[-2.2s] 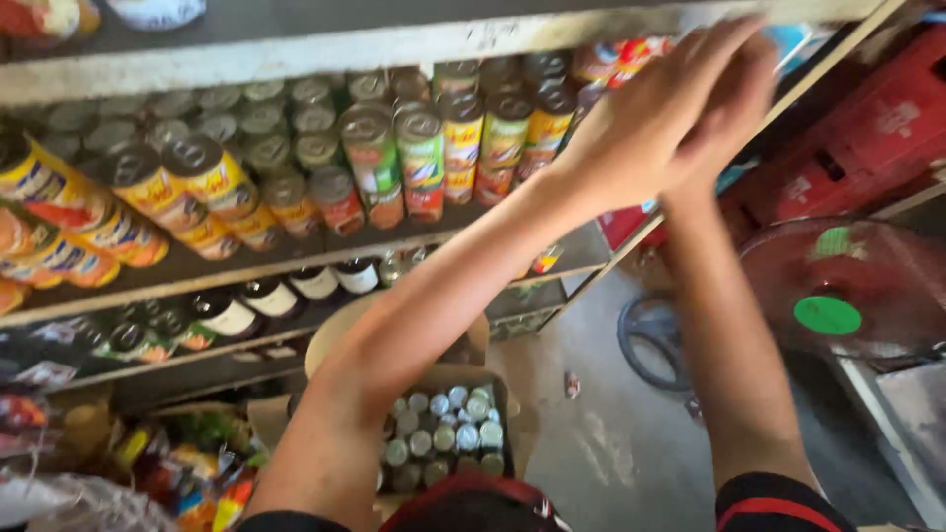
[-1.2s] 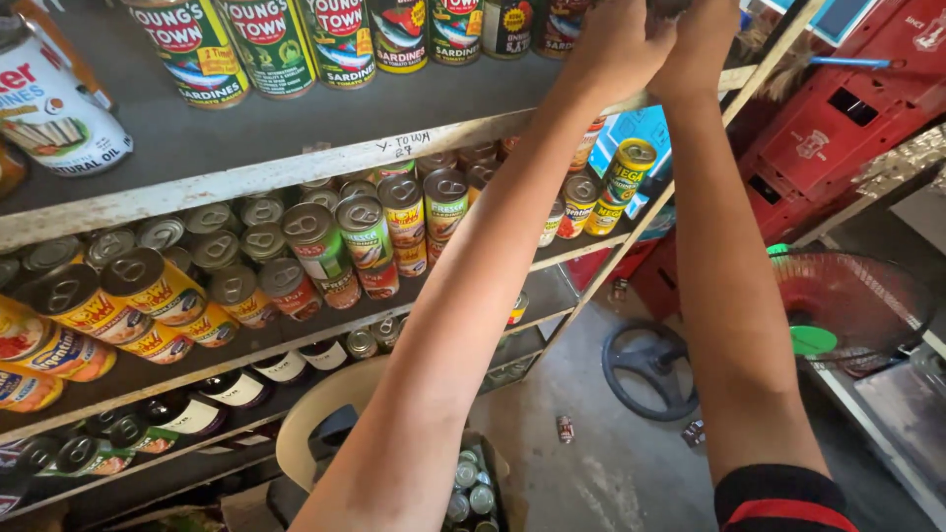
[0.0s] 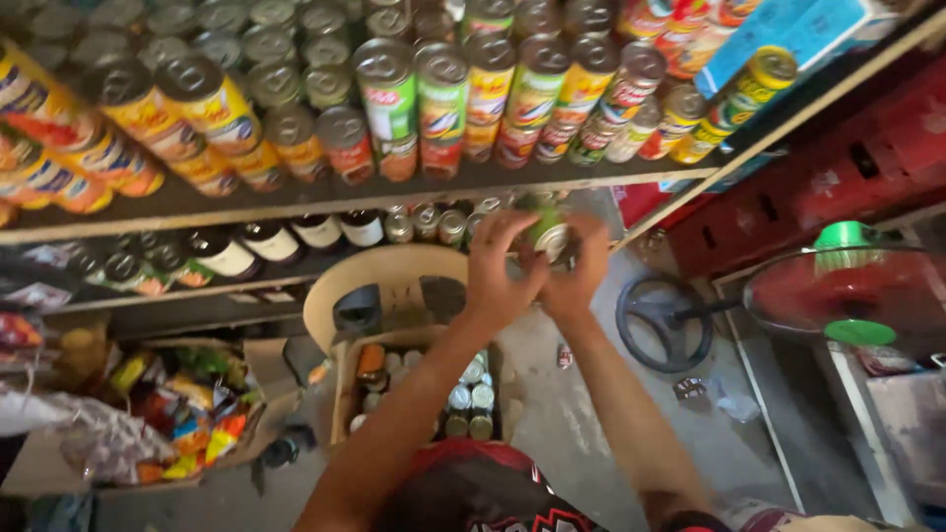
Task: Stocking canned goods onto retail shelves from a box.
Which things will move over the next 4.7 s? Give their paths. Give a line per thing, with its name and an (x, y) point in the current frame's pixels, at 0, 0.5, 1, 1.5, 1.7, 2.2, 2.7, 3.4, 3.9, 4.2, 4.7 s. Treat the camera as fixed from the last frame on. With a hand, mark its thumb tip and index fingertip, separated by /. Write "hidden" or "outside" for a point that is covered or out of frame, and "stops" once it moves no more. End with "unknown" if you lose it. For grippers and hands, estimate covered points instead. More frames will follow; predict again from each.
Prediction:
green sardine can: (547, 236) (447, 354) (438, 399) hidden hidden hidden hidden hidden hidden hidden hidden
red Young's Town sardine can: hidden hidden hidden hidden outside outside outside outside outside outside (599, 139)
left hand: (544, 258)/(534, 218) (458, 365)/(445, 349) (448, 406)/(441, 405) (444, 389)/(439, 381) (465, 312)/(460, 295) (807, 19)/outside outside outside outside outside (572, 185)/(551, 109)
right hand: (529, 244)/(563, 221) (445, 362)/(447, 339) (438, 405)/(435, 382) (430, 406)/(426, 396) (454, 309)/(450, 303) outside outside outside outside outside (563, 170)/(606, 160)

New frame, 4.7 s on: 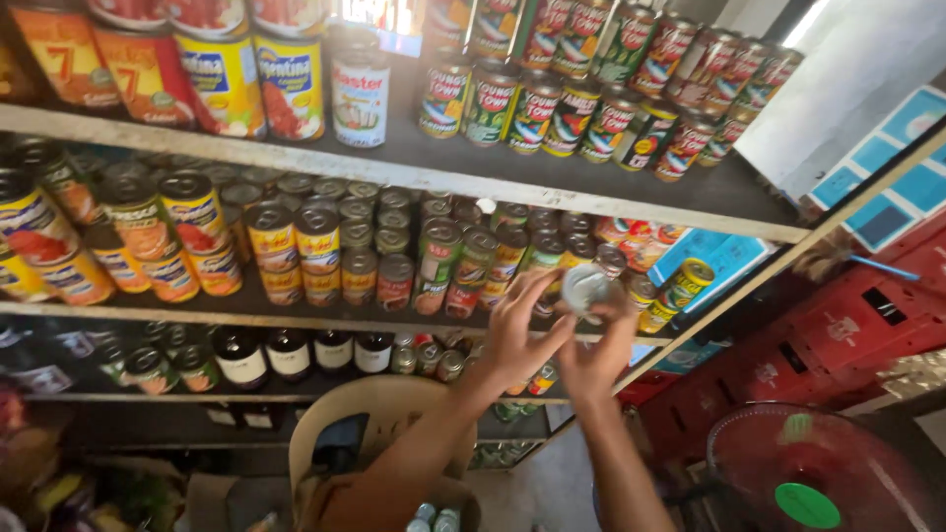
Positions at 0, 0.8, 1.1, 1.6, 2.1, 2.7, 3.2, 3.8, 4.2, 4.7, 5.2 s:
red Young's Town sardine can: (588, 291) (399, 493) (397, 497) (402, 477) hidden hidden hidden hidden hidden hidden hidden
red Young's Town sardine can: (683, 148) (683, 148) (683, 148) (683, 148) (683, 148) (683, 148) (683, 148) (709, 148) (727, 148) (731, 163) (638, 268)
left hand: (571, 319)/(557, 267) (399, 513)/(388, 497) outside outside outside outside (551, 315)/(555, 309) (767, 137)/(768, 122) (735, 168)/(729, 126) (721, 184)/(722, 156) (624, 292)/(624, 233)
right hand: (563, 310)/(595, 305) (397, 507)/(410, 498) (386, 512)/(402, 506) (394, 487)/(405, 486) (356, 530)/(359, 527) outside (542, 323)/(547, 308) (757, 142)/(778, 115) (727, 166)/(754, 129) (715, 173)/(747, 177) (611, 277)/(688, 261)

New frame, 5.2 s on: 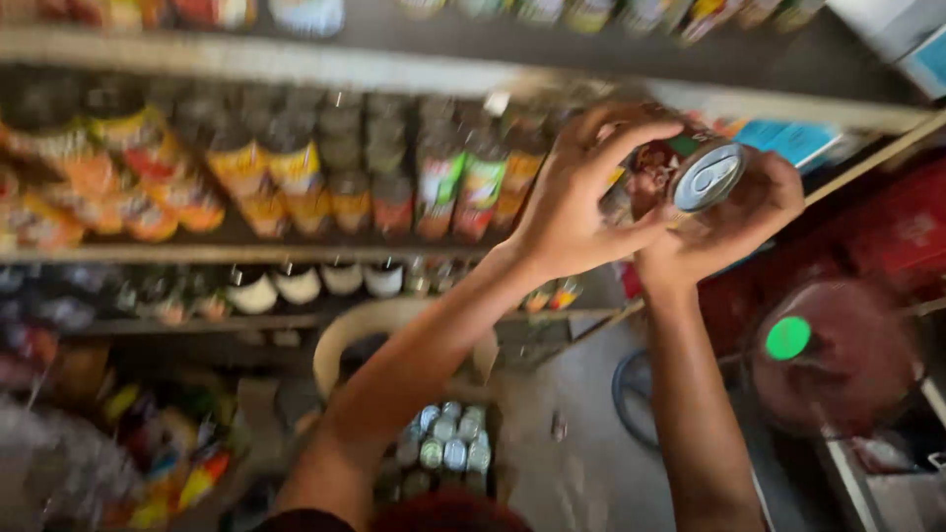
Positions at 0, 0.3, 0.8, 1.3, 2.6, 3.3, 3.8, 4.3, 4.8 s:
red Young's Town sardine can: (683, 173) (470, 275) (380, 376) hidden hidden hidden hidden hidden hidden
dark-labelled can with yellow print: outside outside outside outside outside outside outside (696, 17) (469, 271)
left hand: (660, 204)/(670, 121) (459, 301)/(447, 256) (368, 390)/(365, 377) (350, 451)/(350, 436) (529, 169)/(537, 146) outside outside (665, 50)/outside (462, 282)/(449, 252)
right hand: (643, 184)/(755, 162) (454, 290)/(474, 248) (378, 374)/(383, 350) (382, 383)/(377, 366) (526, 176)/(545, 144) outside outside (664, 43)/(707, 55) (460, 283)/(480, 275)

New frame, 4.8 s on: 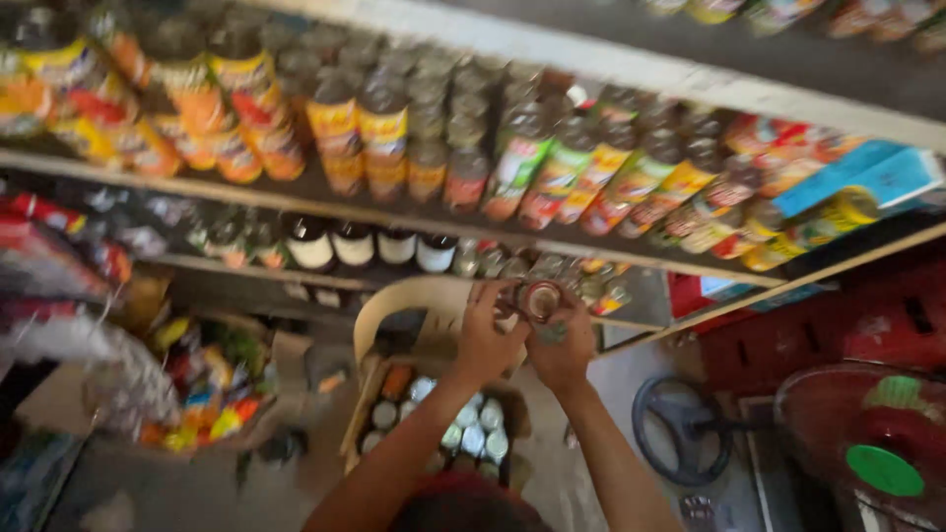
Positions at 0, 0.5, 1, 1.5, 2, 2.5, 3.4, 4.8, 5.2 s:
dark-labelled can with yellow print: (534, 301) (470, 368) (443, 407) hidden hidden hidden hidden hidden (449, 396)
dark green Young's Town sardine can: outside outside outside outside outside outside outside (504, 361) (494, 365)
left hand: (529, 316)/(520, 281) (465, 436)/(456, 422) (411, 478)/(407, 467) (429, 430)/(425, 419) (647, 204)/(652, 144) outside (836, 6)/outside (511, 375)/(493, 346) (472, 416)/(462, 403)
right hand: (526, 316)/(550, 312) (468, 382)/(483, 378) (441, 418)/(444, 408) (425, 417)/(425, 412) (637, 196)/(648, 162) outside (844, 9)/outside (497, 364)/(513, 331) (485, 373)/(488, 351)

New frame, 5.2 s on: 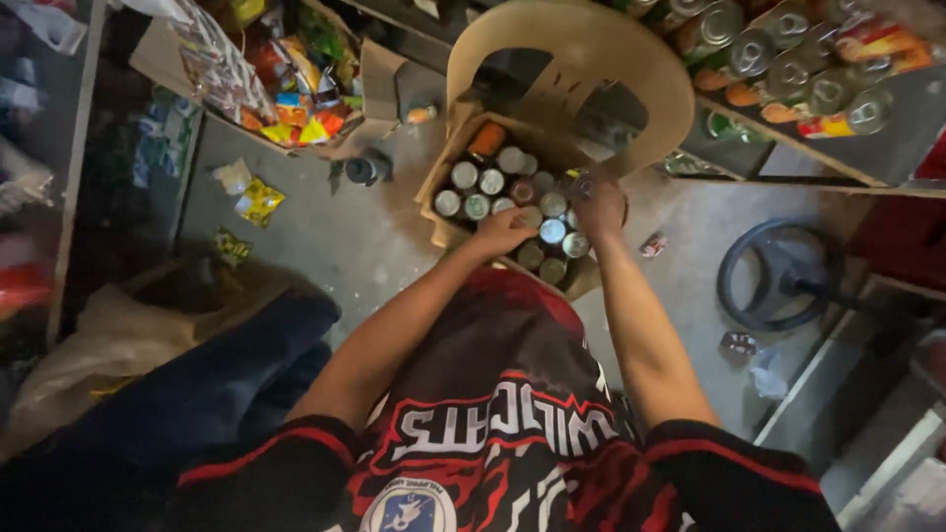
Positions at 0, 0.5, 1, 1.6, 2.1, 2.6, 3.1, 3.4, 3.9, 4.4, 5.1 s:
dark green Young's Town sardine can: (584, 189) (535, 182) hidden hidden hidden hidden hidden hidden hidden hidden hidden
Family's sardine can: hidden hidden hidden hidden hidden hidden hidden hidden (855, 122) (631, 165) (535, 184)
left hand: (537, 234)/(530, 214) (494, 252)/(491, 241) (519, 212)/(517, 203) unknown
right hand: (570, 195)/(585, 170) (528, 186)/(535, 166) (514, 208)/(516, 191) outside unknown

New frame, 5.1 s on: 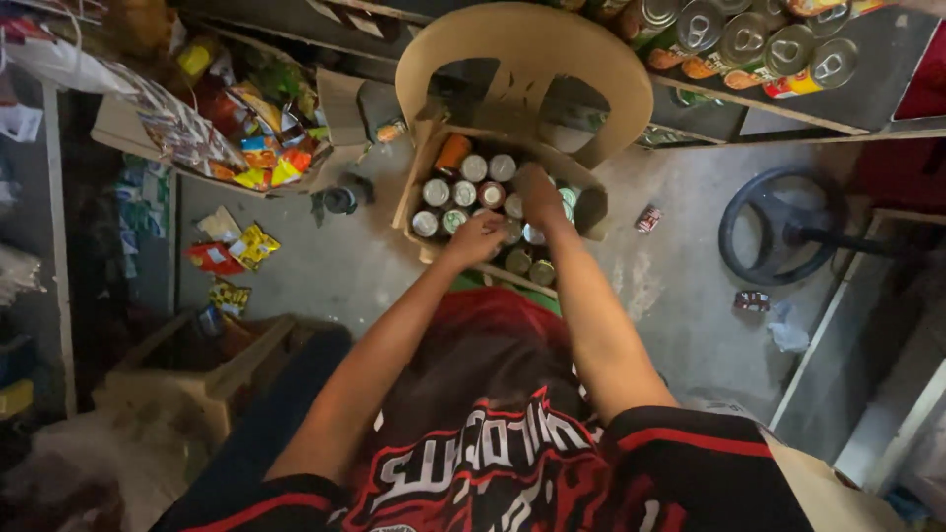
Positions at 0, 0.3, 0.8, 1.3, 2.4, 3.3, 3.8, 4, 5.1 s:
left hand: (508, 230)/(503, 216) (499, 231)/(496, 220) (733, 85)/(740, 54) unknown
right hand: (531, 188)/(533, 159) (518, 217)/(532, 185) (705, 82)/(726, 54) unknown

